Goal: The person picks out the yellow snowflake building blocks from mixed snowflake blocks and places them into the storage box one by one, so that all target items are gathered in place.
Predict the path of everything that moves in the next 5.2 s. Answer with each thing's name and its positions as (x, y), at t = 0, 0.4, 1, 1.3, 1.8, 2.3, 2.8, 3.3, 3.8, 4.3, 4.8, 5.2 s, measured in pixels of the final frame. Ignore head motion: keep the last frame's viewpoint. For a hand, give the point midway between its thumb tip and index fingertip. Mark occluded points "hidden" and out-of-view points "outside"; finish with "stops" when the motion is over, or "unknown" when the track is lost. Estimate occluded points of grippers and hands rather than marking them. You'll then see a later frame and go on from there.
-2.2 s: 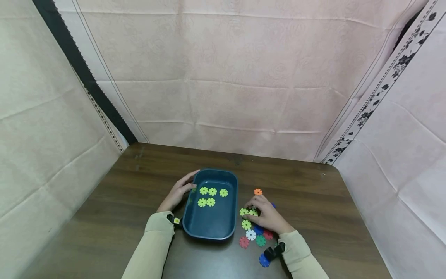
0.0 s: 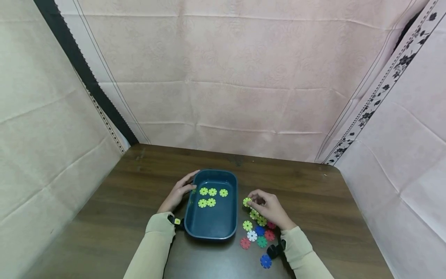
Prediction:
yellow snowflake block: (247, 202) (244, 195) (226, 191) (223, 196) stops
right hand: (246, 202) (243, 194) (224, 190) (219, 194) (218, 196) (217, 196) (216, 193) (217, 191) (225, 188) (234, 188) (248, 192) (253, 210)

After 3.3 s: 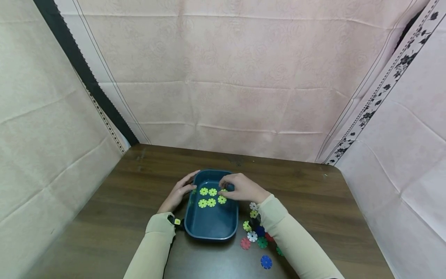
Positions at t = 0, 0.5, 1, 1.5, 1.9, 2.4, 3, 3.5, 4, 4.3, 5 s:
right hand: (218, 192) (226, 188) (234, 189) (249, 192) (253, 210) (255, 213) (251, 217) stops

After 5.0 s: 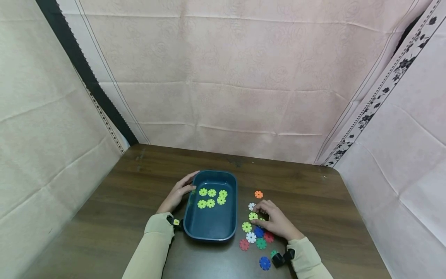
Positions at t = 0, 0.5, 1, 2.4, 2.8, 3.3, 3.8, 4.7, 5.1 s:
yellow snowflake block: (253, 217) (254, 214) (255, 213) (204, 193) (202, 211) (201, 214) stops
right hand: (251, 218) (252, 214) (254, 212) (201, 191) (199, 207) (198, 208) (200, 202) (216, 198) (232, 197)

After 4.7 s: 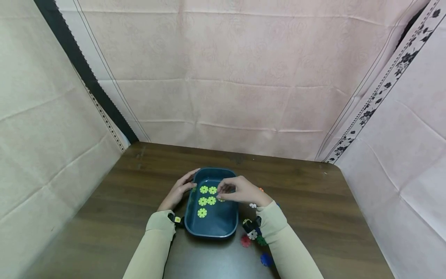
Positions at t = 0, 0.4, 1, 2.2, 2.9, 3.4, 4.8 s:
yellow snowflake block: (263, 219) (263, 219) (263, 219) (262, 219) (263, 218) (264, 216) (263, 207)
right hand: (216, 195) (232, 195) (258, 204) (261, 220) (261, 219) (263, 214) (263, 205)

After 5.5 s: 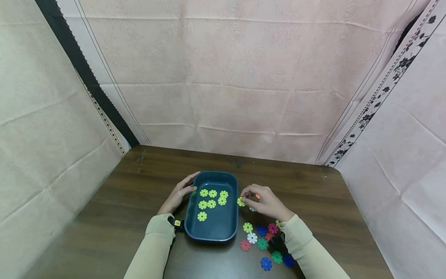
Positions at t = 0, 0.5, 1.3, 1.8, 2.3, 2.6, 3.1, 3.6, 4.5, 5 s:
yellow snowflake block: (241, 201) (225, 204) (218, 211) (215, 213) stops
right hand: (240, 200) (222, 202) (215, 207) (213, 210) (212, 208) (212, 205) (221, 203) (234, 202) (266, 203) (282, 217)

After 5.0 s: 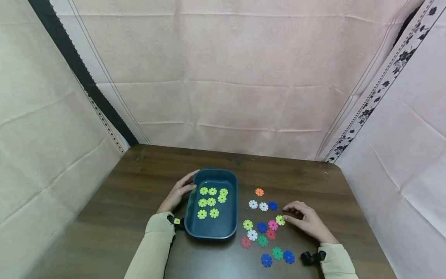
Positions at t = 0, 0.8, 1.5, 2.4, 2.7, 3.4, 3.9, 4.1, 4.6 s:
yellow snowflake block: (280, 220) (281, 216) (283, 212) (283, 212) (283, 212) (280, 210) (249, 196) (234, 198) (227, 206)
right hand: (282, 214) (280, 216) (283, 210) (283, 210) (283, 210) (280, 207) (248, 195) (233, 195) (222, 203)

